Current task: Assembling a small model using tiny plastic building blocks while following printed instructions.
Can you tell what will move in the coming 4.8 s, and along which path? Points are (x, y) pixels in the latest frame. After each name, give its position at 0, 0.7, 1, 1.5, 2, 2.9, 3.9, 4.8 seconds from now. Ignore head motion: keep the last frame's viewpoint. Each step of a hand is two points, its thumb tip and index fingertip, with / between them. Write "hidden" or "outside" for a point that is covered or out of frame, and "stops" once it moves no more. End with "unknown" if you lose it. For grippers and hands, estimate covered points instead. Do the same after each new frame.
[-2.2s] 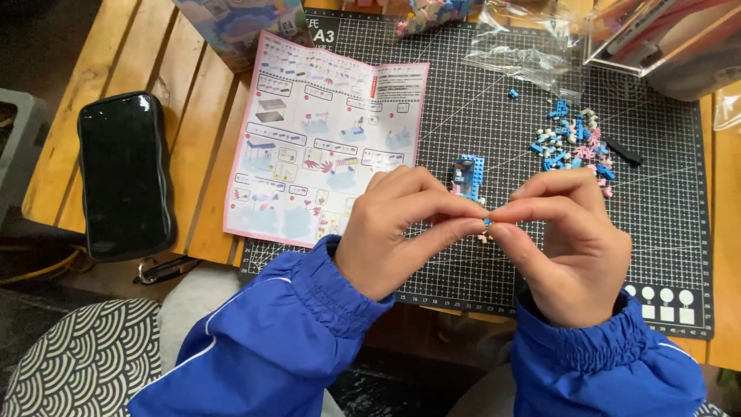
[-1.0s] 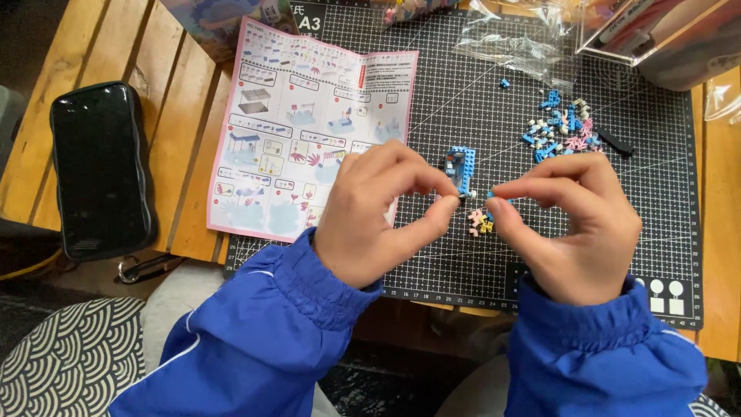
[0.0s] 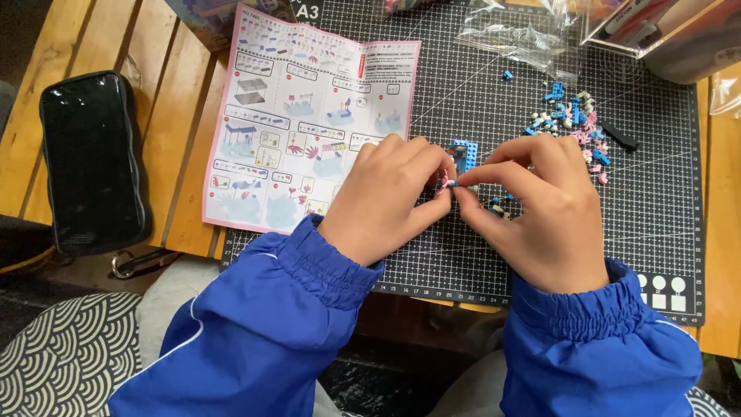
left hand: (449, 190)/(445, 183) (449, 193)/(445, 186) (448, 192)/(445, 185) (447, 206)/(461, 160) (442, 192)/(457, 172) (448, 200)/(457, 176) (449, 199)/(457, 178) (448, 199)/(455, 166)

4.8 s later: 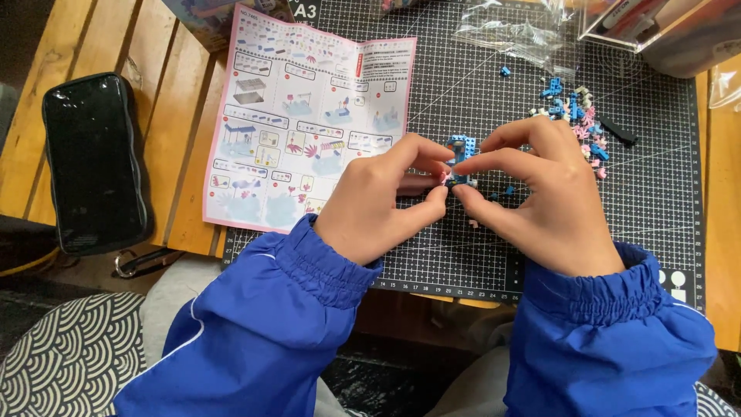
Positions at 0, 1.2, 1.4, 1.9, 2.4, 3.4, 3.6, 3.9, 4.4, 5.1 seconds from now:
tiny blue brick: hidden hidden hidden (498, 170) (497, 171) (544, 180) (516, 182) (464, 175) (458, 176) hidden
right hand: (460, 188)/(462, 169) (493, 199)/(495, 192) (502, 180)/(510, 171) (510, 156)/(526, 156) (499, 178)/(509, 166) (547, 180)/(542, 175) (517, 181)/(521, 175) (470, 179)/(475, 169) (469, 178)/(469, 168) (464, 176)/(476, 174)

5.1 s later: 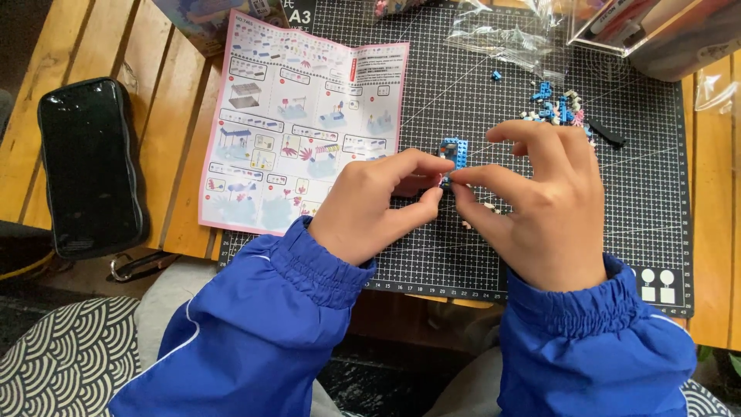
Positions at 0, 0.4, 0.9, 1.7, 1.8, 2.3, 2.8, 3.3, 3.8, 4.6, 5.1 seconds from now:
blue and black partly built block model: (453, 161) (453, 161) (454, 162) (483, 147) (484, 143) (472, 147) (433, 164) (430, 165) (433, 164) stops
tiny blue brick: hidden hidden hidden hidden (455, 128) (455, 128) (455, 128) (451, 131) (438, 179) (440, 179) (440, 186)
pink coral piece with blue connector: (441, 180) (441, 180) (441, 178) (447, 159) (450, 155) (434, 159) (420, 183) (420, 185) (423, 187) (425, 183) (425, 189)
left hand: (437, 194)/(449, 168) (440, 197)/(448, 168) (438, 194)/(448, 166) (425, 170)/(420, 128) (425, 170)/(423, 128) (444, 182)/(438, 128) (428, 189)/(440, 157) (420, 196)/(438, 162) (428, 197)/(443, 164) (423, 197)/(445, 166) (424, 190)/(439, 173)
right hand: (456, 178)/(467, 175) (463, 187)/(467, 167) (459, 193)/(470, 156) (480, 158)/(492, 111) (482, 156)/(500, 101) (464, 180)/(482, 127) (476, 134)/(479, 116) (455, 128)/(463, 129) (446, 183)/(458, 172) (446, 185)/(448, 179) (447, 188)/(445, 181)

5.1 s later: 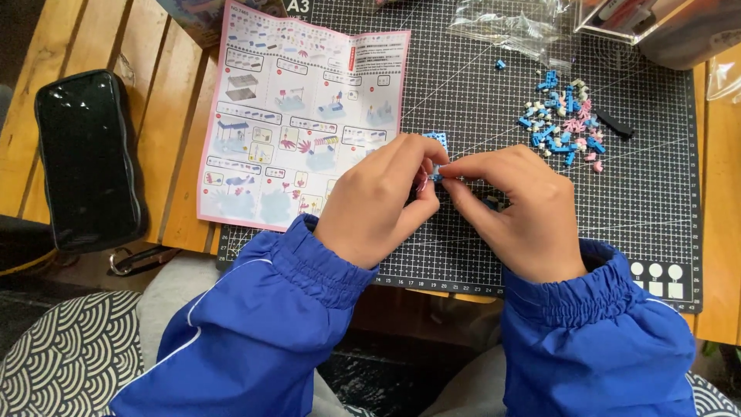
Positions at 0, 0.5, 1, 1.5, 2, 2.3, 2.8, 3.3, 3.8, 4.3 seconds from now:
tiny blue brick: (438, 176) (442, 172) (455, 168) (439, 171) (433, 172) (431, 172) (430, 172) (434, 174) hidden hidden
left hand: (423, 181)/(438, 164) (428, 184)/(440, 164) (425, 178)/(438, 166) (428, 179)/(435, 167) (427, 178)/(435, 166) (428, 180)/(434, 165) (426, 176)/(429, 168) (425, 178)/(430, 170) stops
right hand: (447, 179)/(445, 172) (448, 176)/(453, 174) (462, 172)/(467, 167) (447, 172)/(454, 175) (450, 170)/(450, 168) stops

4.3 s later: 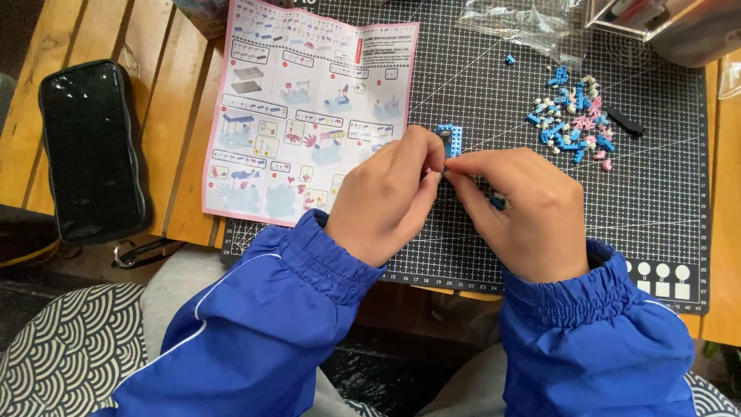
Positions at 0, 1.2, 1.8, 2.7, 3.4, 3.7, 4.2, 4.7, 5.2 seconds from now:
pink coral piece with blue connector: hidden (432, 166) (434, 161) (436, 178) (440, 189) (438, 177) stops
left hand: (431, 175)/(434, 170) (441, 174)/(431, 149) (445, 169)/(437, 144) (443, 185)/(444, 164) (439, 179)/(446, 178) (441, 181)/(441, 170) (442, 182)/(441, 157) (431, 182)/(441, 153) (433, 182)/(443, 159)
right hand: (454, 170)/(454, 163) (450, 173)/(451, 159) (457, 168)/(454, 154) (451, 178)/(454, 171) (459, 179)/(477, 137) (453, 175)/(473, 140) (454, 179)/(456, 158) (449, 172)/(451, 159) (443, 173)/(453, 163)

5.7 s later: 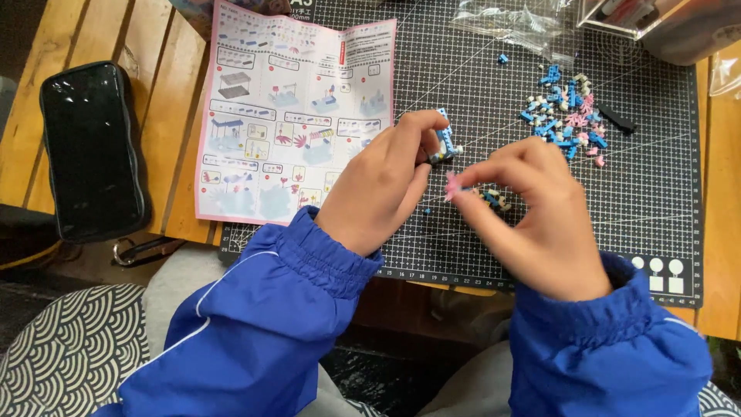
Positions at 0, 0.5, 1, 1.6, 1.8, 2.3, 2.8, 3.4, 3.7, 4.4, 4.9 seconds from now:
tiny blue brick: (427, 211) (427, 211) (427, 211) (428, 213) (432, 220) (434, 218) (420, 226) hidden hidden (419, 227) (423, 228)
pink coral piece with blue connector: (453, 185) (404, 248) (407, 240) (409, 233) stops
left hand: (422, 166)/(440, 127) (391, 275)/(409, 233) (405, 251)/(411, 211) (409, 245)/(413, 204) stops
right hand: (454, 192)/(456, 184) (413, 249)/(416, 234) (448, 225)/(447, 216) (433, 215)/(433, 212) (436, 226)/(441, 215) (438, 221)/(442, 213) (428, 226)/(427, 221) (425, 227)/(428, 225) (427, 229)/(431, 227) (427, 233)/(426, 224) (433, 232)/(426, 210)

